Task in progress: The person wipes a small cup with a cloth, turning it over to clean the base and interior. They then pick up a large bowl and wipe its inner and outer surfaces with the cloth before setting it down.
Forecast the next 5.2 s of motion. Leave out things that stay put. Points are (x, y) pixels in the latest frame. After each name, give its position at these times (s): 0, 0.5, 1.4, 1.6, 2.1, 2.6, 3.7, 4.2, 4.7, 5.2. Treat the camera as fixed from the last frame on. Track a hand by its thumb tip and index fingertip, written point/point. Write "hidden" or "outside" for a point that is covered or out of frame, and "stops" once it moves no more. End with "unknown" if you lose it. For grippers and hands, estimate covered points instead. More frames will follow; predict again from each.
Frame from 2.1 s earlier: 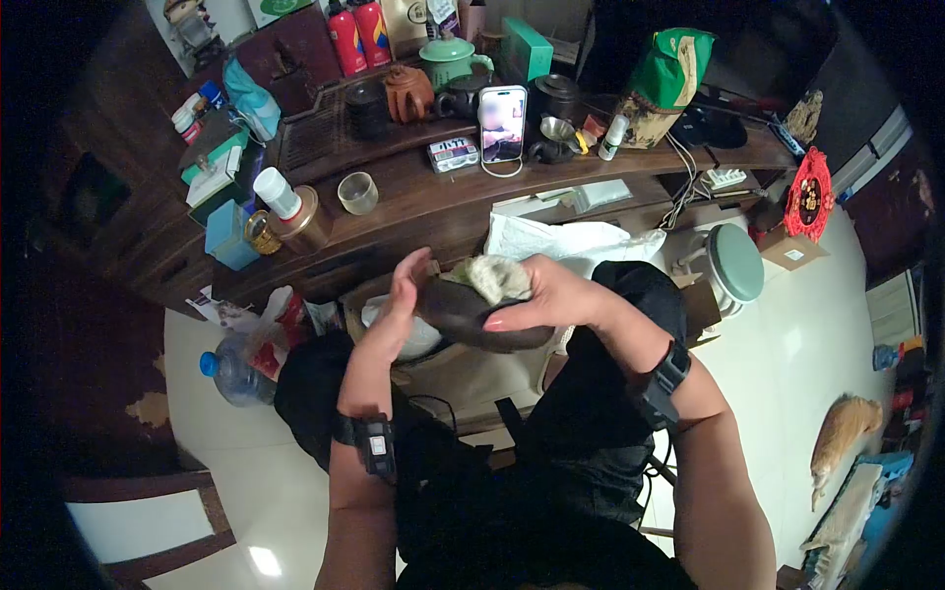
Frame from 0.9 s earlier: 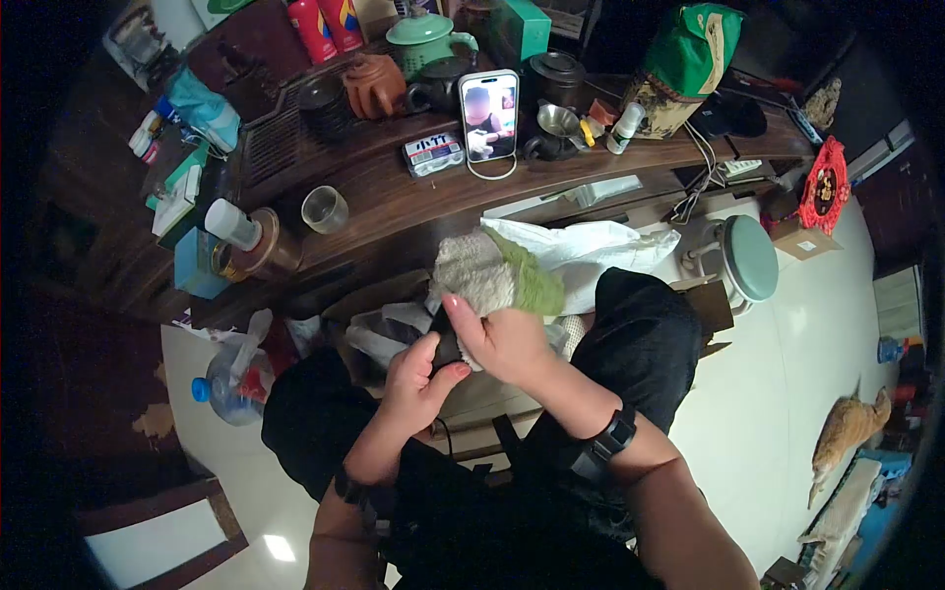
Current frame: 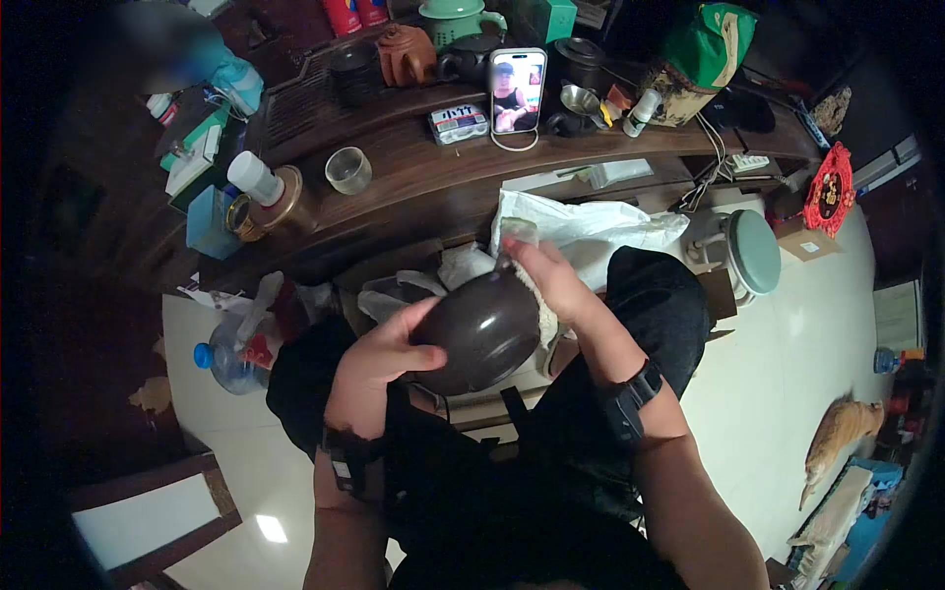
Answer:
dark ceramic bowl: (475, 332) (459, 330) (493, 339) (497, 346) (456, 333) (480, 300) (484, 311) (490, 283) (490, 319) (481, 274)
white and green cloth: (534, 288) (513, 284) (548, 260) (532, 280) (504, 278) (533, 338) (532, 266) (500, 376) (569, 318) (493, 379)
left hand: (441, 354)/(469, 309) (494, 348)/(494, 302) (453, 379)/(479, 316) (485, 383)/(495, 331) (486, 351)/(485, 313) (469, 357)/(462, 290) (476, 378)/(470, 322) (481, 350)/(465, 281) (428, 319)/(447, 269) (398, 281)/(426, 248)
right hand: (513, 234)/(502, 252) (478, 330)/(475, 307) (532, 243)/(514, 277) (519, 253)/(520, 287) (472, 310)/(466, 292) (539, 261)/(498, 260) (552, 228)/(510, 238) (542, 288)/(491, 282) (557, 239)/(525, 251) (563, 277)/(518, 271)

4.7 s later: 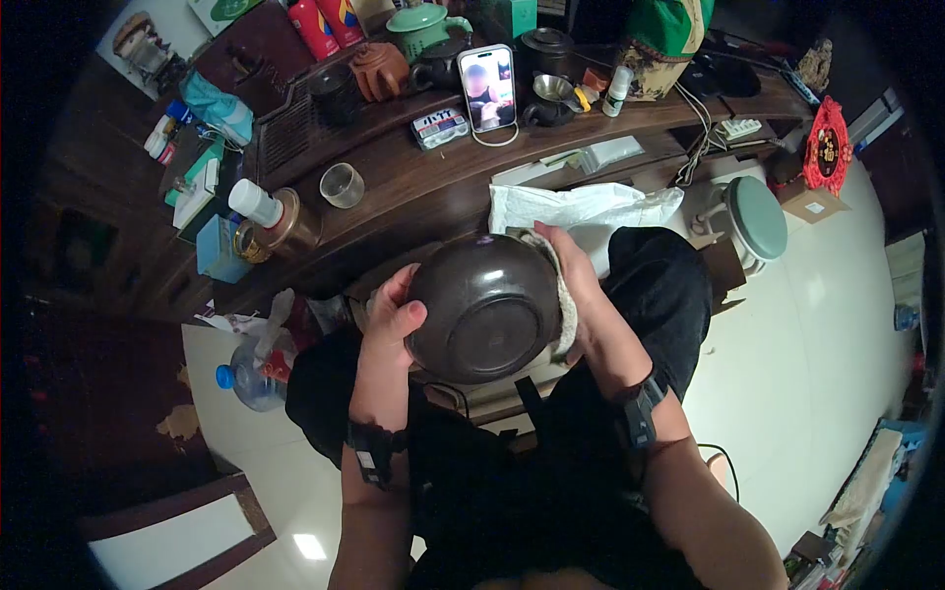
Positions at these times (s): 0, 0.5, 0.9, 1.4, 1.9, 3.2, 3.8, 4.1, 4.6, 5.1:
dark ceramic bowl: (481, 307) (469, 265) (495, 275) (463, 287) (464, 284) (465, 295) (456, 280) (480, 278) (489, 291) (481, 296)
white and green cloth: (563, 299) (493, 367) (582, 257) (514, 271) (465, 265) (450, 249) (466, 265) (480, 349) (468, 313) (472, 323)
left hand: (416, 310)/(435, 264) (390, 279)/(416, 247) (447, 276)/(487, 271) (435, 306)/(434, 279) (438, 307)/(427, 266) (436, 294)/(434, 264) (439, 294)/(427, 263) (455, 296)/(431, 258) (453, 279)/(451, 259) (458, 284)/(450, 265)
right hand: (540, 223)/(512, 240) (550, 260)/(506, 259) (550, 259)/(539, 265) (484, 305)/(490, 303) (476, 276)/(499, 263) (477, 277)/(449, 234) (489, 280)/(483, 259) (469, 333)/(468, 329) (460, 276)/(448, 276) (458, 287)/(446, 286)

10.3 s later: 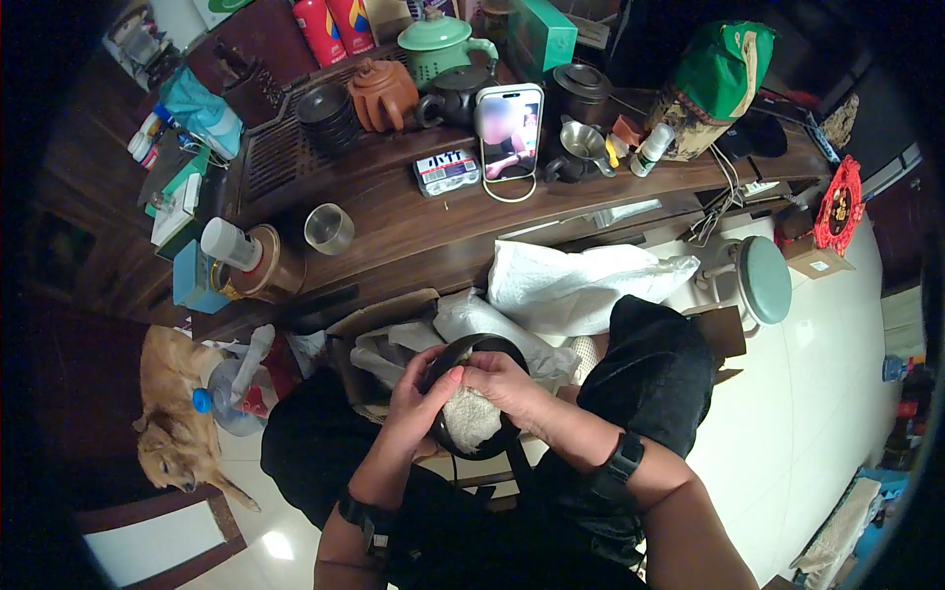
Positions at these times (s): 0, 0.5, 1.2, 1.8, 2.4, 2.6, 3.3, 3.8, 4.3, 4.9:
dark ceramic bowl: (477, 391) (477, 390) (470, 392) (445, 353) (406, 288) (399, 269) (409, 255) (400, 242) (390, 233) (388, 235)
white and green cloth: (471, 417) (471, 417) (478, 415) (455, 353) (466, 295) (479, 279) (532, 267) (502, 289) (491, 281) (478, 274)
left hand: (458, 372)/(448, 350) (458, 372)/(447, 349) (457, 376)/(449, 356) (427, 319)/(428, 305) (359, 269)/(380, 265) (339, 261)/(365, 256) (335, 261)/(369, 249) (328, 256)/(353, 249) (317, 249)/(352, 253) (320, 259)/(345, 264)
right hand: (454, 369)/(443, 370) (454, 368)/(443, 373) (456, 371)/(449, 371) (448, 339)/(464, 307) (480, 282)/(477, 246) (513, 249)/(507, 213) (613, 230)/(572, 198) (504, 282)/(491, 251) (495, 276)/(486, 241) (479, 274)/(476, 238)

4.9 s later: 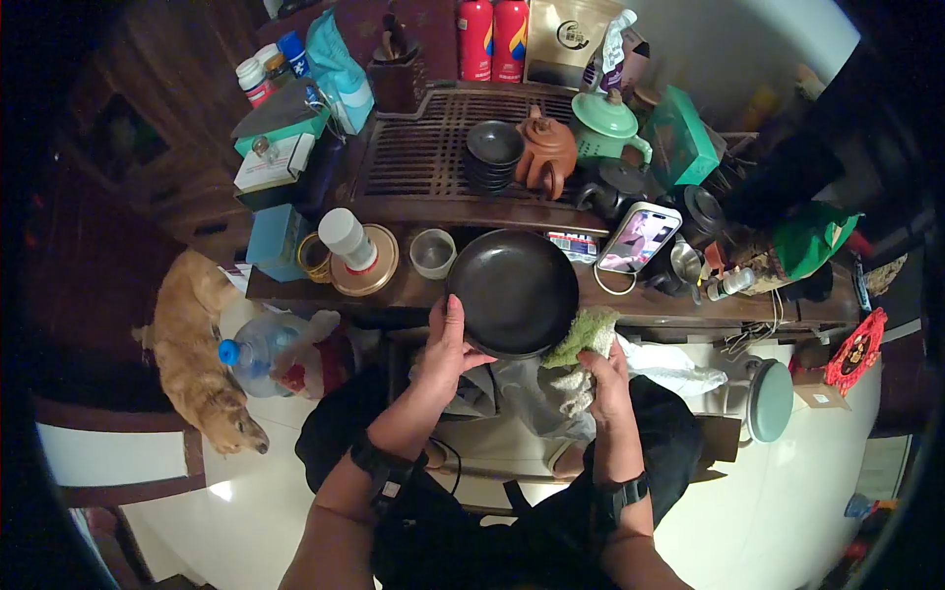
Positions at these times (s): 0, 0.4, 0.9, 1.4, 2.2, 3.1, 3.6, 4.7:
dark ceramic bowl: (512, 294) (513, 293) (514, 293) (512, 292) (513, 293) (500, 317) (504, 313) (513, 311)
white and green cloth: (579, 355) (576, 356) (584, 356) (581, 358) (610, 351) (366, 144) (326, 178) (333, 166)
left hand: (451, 297)/(454, 297) (468, 304)/(465, 304) (469, 303)/(474, 306) (470, 304)/(471, 305) (469, 304)/(466, 306) (479, 310)/(466, 305) (476, 309)/(464, 304) (486, 310)/(478, 308)
right hand: (582, 357)/(585, 323) (581, 353)/(584, 322) (583, 353)/(588, 322) (581, 354)/(587, 323) (615, 344)/(613, 314) (370, 179)/(377, 145) (359, 191)/(329, 193) (361, 164)/(335, 172)

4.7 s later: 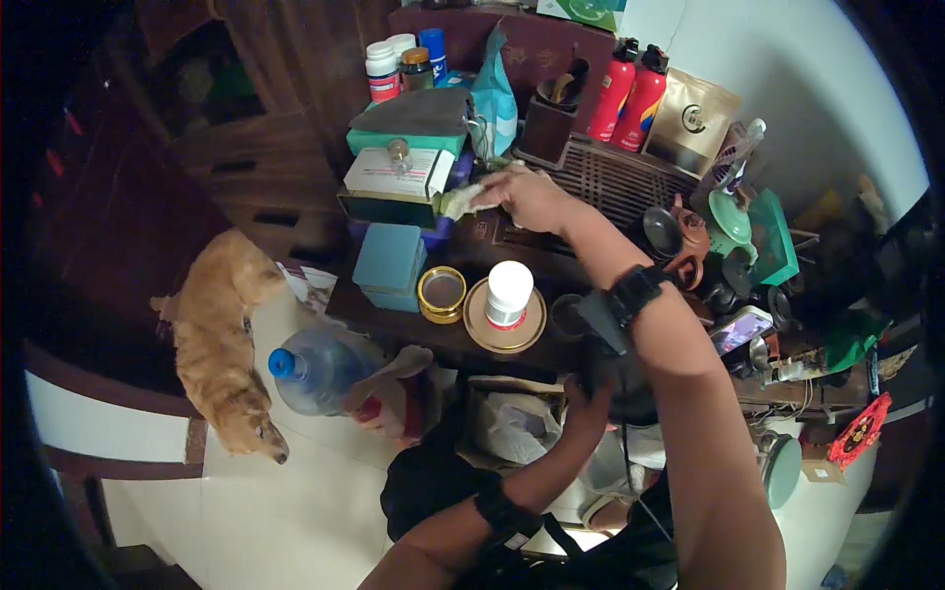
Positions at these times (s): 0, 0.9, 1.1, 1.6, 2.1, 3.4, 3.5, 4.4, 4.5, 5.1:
dark ceramic bowl: (623, 381) (620, 383) (620, 382) (618, 387) (644, 357) (645, 358) (644, 357) (649, 354) (652, 354) (646, 366)
white and green cloth: (475, 198) (516, 180) (515, 180) (521, 179) (578, 191) (587, 208) (583, 210) (539, 187) (537, 185) (532, 197)
left hand: (605, 378)/(583, 371) (602, 378)/(584, 368) (599, 380)/(587, 372) (596, 381)/(584, 371) (585, 375)/(591, 372) (588, 373)/(610, 369) (591, 372)/(610, 368) (600, 373)/(604, 371) (602, 373)/(605, 371) (605, 377)/(586, 371)
right hand: (509, 205)/(476, 205) (536, 203)/(515, 195) (535, 213)/(512, 205) (534, 216)/(512, 197) (542, 217)/(567, 201) (550, 228)/(565, 217) (546, 232)/(562, 222) (488, 190)/(505, 166) (486, 186)/(505, 163) (502, 230)/(513, 210)

